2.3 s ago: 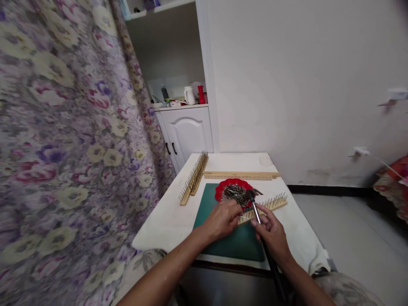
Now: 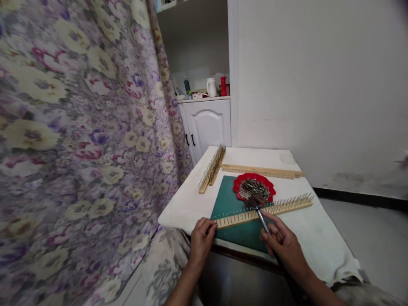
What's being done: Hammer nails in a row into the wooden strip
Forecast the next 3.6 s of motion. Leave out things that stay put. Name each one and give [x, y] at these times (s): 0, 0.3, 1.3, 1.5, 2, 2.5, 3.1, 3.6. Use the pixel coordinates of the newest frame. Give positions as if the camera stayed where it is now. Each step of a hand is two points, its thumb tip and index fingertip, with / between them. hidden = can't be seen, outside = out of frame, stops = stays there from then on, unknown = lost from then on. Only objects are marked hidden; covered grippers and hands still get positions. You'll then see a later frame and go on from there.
claw hammer with black grip: [266, 228] [240, 239] [228, 239] [235, 234] [276, 214] [284, 210] stops
wooden strip with rows of nails: [263, 212] [260, 214] [253, 214] [254, 214] [254, 212] [260, 208] stops
left hand: [215, 225]/[218, 227] [215, 225]/[218, 228] [213, 226]/[215, 232] [214, 226]/[217, 228] [206, 216]/[209, 216] [249, 190]/[245, 192] [253, 195]/[246, 195] [251, 193]/[247, 192]
right hand: [262, 230]/[261, 214] [238, 246]/[234, 229] [224, 245]/[222, 228] [231, 240]/[230, 223] [273, 215]/[273, 201] [281, 211]/[280, 198] stops

